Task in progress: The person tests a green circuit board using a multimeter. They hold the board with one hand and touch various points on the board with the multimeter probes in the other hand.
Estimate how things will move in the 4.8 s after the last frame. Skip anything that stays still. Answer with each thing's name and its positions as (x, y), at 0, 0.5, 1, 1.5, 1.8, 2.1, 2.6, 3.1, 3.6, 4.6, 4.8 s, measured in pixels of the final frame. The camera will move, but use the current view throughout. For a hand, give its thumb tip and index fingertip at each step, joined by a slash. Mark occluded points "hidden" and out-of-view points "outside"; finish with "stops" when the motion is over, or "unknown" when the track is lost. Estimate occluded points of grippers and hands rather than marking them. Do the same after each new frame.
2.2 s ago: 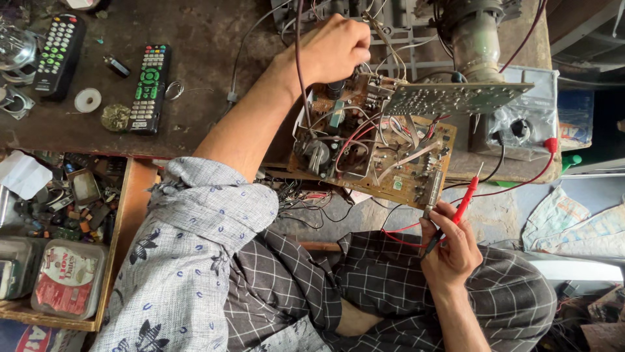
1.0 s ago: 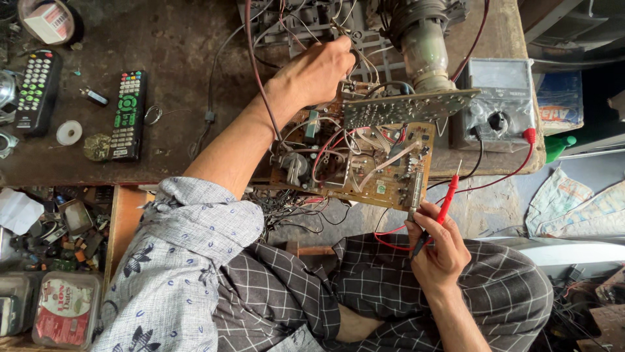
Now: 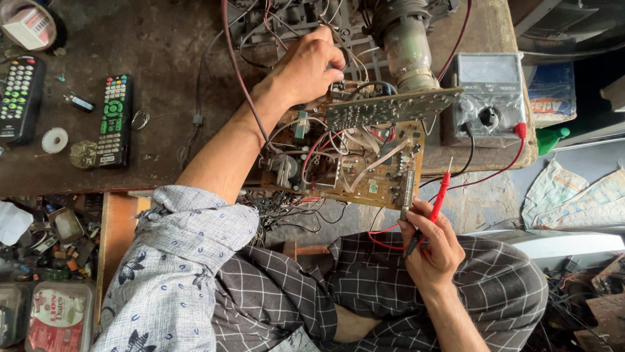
large green and brown circuit board: (344, 156) (333, 159) (335, 147) (333, 141) (333, 137) (330, 137) (330, 139) (338, 140) (335, 138) (331, 151) (334, 155)
red multimeter probe: (439, 198) (424, 197) (414, 182) (417, 177) (417, 173) (413, 172) (414, 174) (425, 178) (423, 174) (429, 196) (463, 215)
black multimeter probe: (413, 242) (400, 241) (393, 220) (395, 217) (395, 213) (391, 211) (391, 215) (400, 220) (399, 217) (403, 239) (457, 268)
left hand: (342, 78)/(339, 69) (333, 77)/(328, 76) (348, 68)/(343, 55) (351, 68)/(339, 75) (359, 75)/(352, 70) (353, 76)/(350, 71) (349, 73)/(345, 73) (362, 53)/(350, 59) (362, 75)/(357, 71) (228, 86)/(228, 83) (223, 177)/(221, 170)
right hand: (400, 219)/(410, 213) (390, 218)/(399, 213) (387, 204)/(395, 198) (386, 197)/(393, 190) (387, 194)/(394, 187) (382, 192)/(390, 185) (383, 195)/(391, 188) (390, 200)/(400, 192) (390, 196)/(399, 189) (398, 214)/(406, 211) (444, 232)/(449, 228)

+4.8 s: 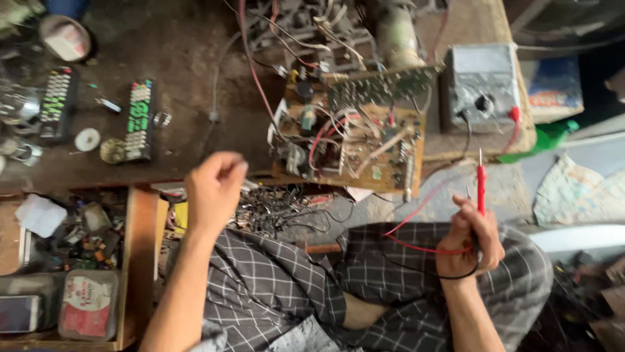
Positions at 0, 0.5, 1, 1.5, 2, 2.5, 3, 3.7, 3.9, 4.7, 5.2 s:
large green and brown circuit board: (350, 139) (339, 153) (347, 141) (348, 144) (335, 141) (330, 153) (286, 194) (330, 114) (332, 119) (331, 130) (330, 130)
red multimeter probe: (480, 191) outside (549, 293) (495, 271) (434, 246) (366, 218) stops
worn wooden tool drawer: hidden (315, 217) (315, 217) (315, 217) (315, 217) (315, 217) (315, 217) (315, 217) (315, 217) (371, 195) (358, 197)
left hand: (243, 164)/(241, 157) (267, 183)/(258, 181) (271, 172)/(261, 167) (270, 174)/(265, 167) (258, 176)/(253, 170) (234, 181)/(234, 176) (140, 194)/(144, 192) (245, 56)/(248, 58) (248, 57)/(252, 60) (246, 67)/(250, 70) (246, 63)/(249, 69)
right hand: (461, 209)/(466, 206) outside (514, 271)/(538, 259) (609, 230)/(617, 224) (410, 181)/(410, 174) (420, 179)/(418, 184) (402, 220)/(410, 217) (418, 62)/(424, 45) (434, 62)/(440, 43) (347, 210)/(335, 175) (400, 205)/(418, 175)

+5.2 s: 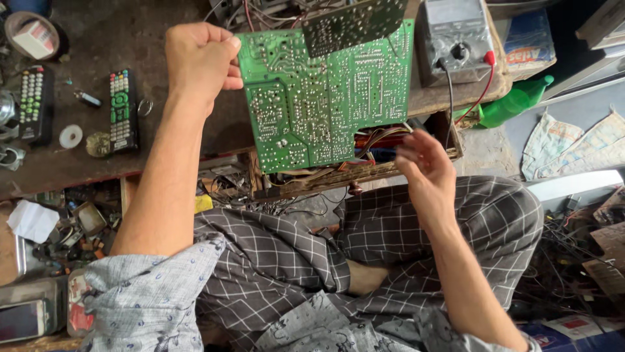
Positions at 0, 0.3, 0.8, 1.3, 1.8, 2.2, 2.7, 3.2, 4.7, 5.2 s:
large green and brown circuit board: (324, 98) (329, 93) (343, 87) (343, 85) (345, 88) (349, 87) stops
red multimeter probe: (370, 174) (370, 174) (370, 174) (370, 174) (370, 174) (414, 203) (512, 266) (298, 246) (291, 217) (289, 197)
black multimeter probe: hidden hidden hidden hidden hidden hidden hidden (283, 245) (481, 96) (444, 108)
left hand: (236, 37)/(240, 42) (234, 42)/(238, 47) (251, 50)/(254, 55) (251, 58)/(254, 65) (254, 73)/(256, 79) (259, 89)/(251, 87) (580, 209)/(534, 127) (305, 250)/(303, 238) (314, 166)/(309, 153) (291, 165)/(293, 154)
right hand: (399, 160)/(413, 130) (403, 132)/(425, 94) (443, 124)/(495, 88) (442, 106)/(459, 97) (471, 142)/(482, 141) (547, 152)/(545, 149) outside/(624, 88) (555, 123)/(536, 130) (475, 97)/(485, 79) (424, 109)/(432, 92)

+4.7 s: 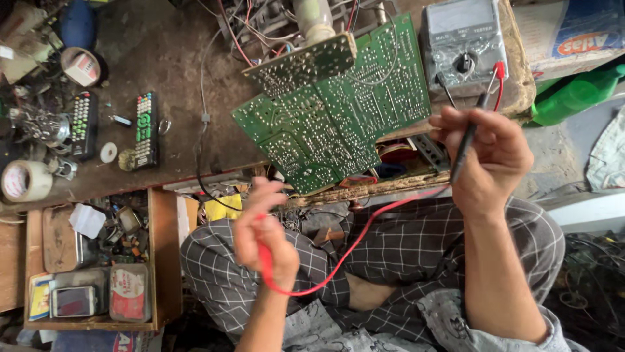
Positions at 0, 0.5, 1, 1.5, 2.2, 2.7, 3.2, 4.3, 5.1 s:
large green and brown circuit board: (337, 112) (336, 114) (337, 124) (341, 137) (340, 144) (334, 142) (328, 140) stops
red multimeter probe: (265, 254) (280, 223) (270, 197) (252, 192) (249, 191) (248, 212) (252, 236) (252, 239) (255, 241)
black multimeter probe: (468, 137) (431, 145) (443, 141) (447, 165) (427, 172) (414, 164) (414, 160) (413, 161) (411, 168)
left hand: (267, 219)/(270, 201) (274, 197)/(279, 184) (278, 178)/(276, 181) (266, 170)/(266, 172) (264, 168)/(263, 171) (265, 186)/(259, 180) (275, 206)/(269, 201) (280, 207)/(273, 202) (281, 209)/(274, 204)
right hand: (461, 138)/(472, 118) (411, 144)/(416, 128) (417, 145)/(427, 127) (422, 155)/(431, 145) (415, 163)/(433, 145) (402, 156)/(413, 149) (402, 152)/(410, 148) (401, 152)/(408, 148) (397, 153)/(403, 150)

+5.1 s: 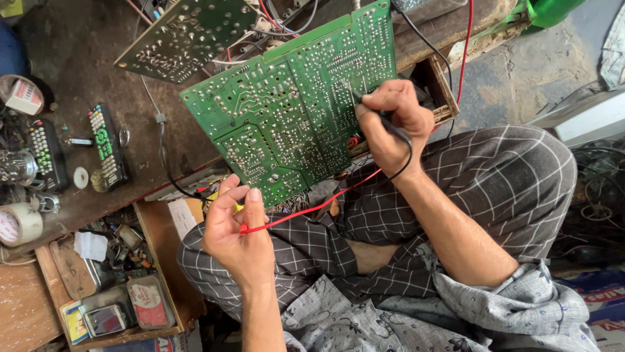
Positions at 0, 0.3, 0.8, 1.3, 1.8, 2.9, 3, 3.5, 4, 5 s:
large green and brown circuit board: (291, 106) (292, 105) (296, 109) (302, 108) (306, 109) (296, 115) (294, 117) (293, 123) (286, 124) (301, 110)
red multimeter probe: (244, 229) (245, 228) (246, 227) (218, 269) (209, 230) (219, 210) (225, 215) (226, 213) (250, 208) (210, 225)
black multimeter probe: (381, 117) (383, 114) (383, 113) (387, 115) (392, 112) (353, 164) (339, 182) (429, 148) (471, 143) (315, 156)
left hand: (253, 194)/(246, 191) (255, 193)/(248, 190) (256, 193)/(249, 190) (187, 232)/(198, 218) (208, 202)/(191, 205) (218, 182)/(216, 175) (223, 189)/(220, 179) (219, 186)/(218, 174) (258, 180)/(236, 176) (196, 192)/(220, 169)
right hand: (363, 104)/(367, 99) (363, 102)/(370, 96) (367, 99)/(375, 95) (375, 98)/(383, 95) (379, 94)/(389, 93) (338, 193)/(348, 187) (332, 232)/(343, 210) (409, 190)/(432, 174) (436, 155)/(451, 136) (264, 158)/(238, 157)

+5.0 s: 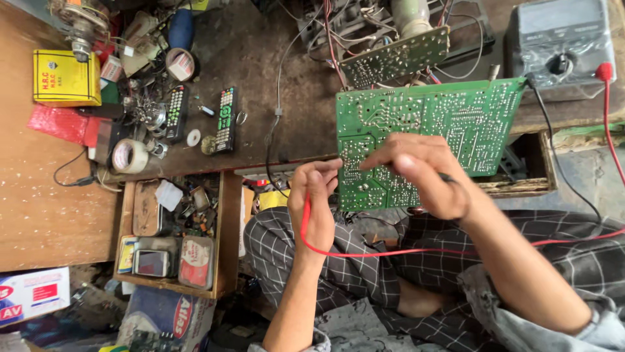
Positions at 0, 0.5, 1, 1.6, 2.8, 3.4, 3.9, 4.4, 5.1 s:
large green and brown circuit board: (422, 140) (419, 138) (420, 140) (433, 154) (436, 155) stops
red multimeter probe: (307, 207) (310, 170) (323, 168) (340, 195) (339, 198) stops
black multimeter probe: (439, 176) (409, 155) (405, 151) (424, 166) (418, 173) (415, 171) (413, 170) (417, 165) (401, 156)
left hand: (311, 175)/(328, 165) (322, 140)/(329, 139) (336, 134)/(332, 144) (352, 155)/(348, 170) stops
right hand: (397, 163)/(366, 157) (394, 148)/(396, 140) (395, 146)/(404, 143) (411, 157)/(425, 159) (407, 166)/(421, 166) (402, 167)/(415, 167) (400, 167)/(413, 166) (402, 159)/(418, 157) (388, 154)/(403, 148)

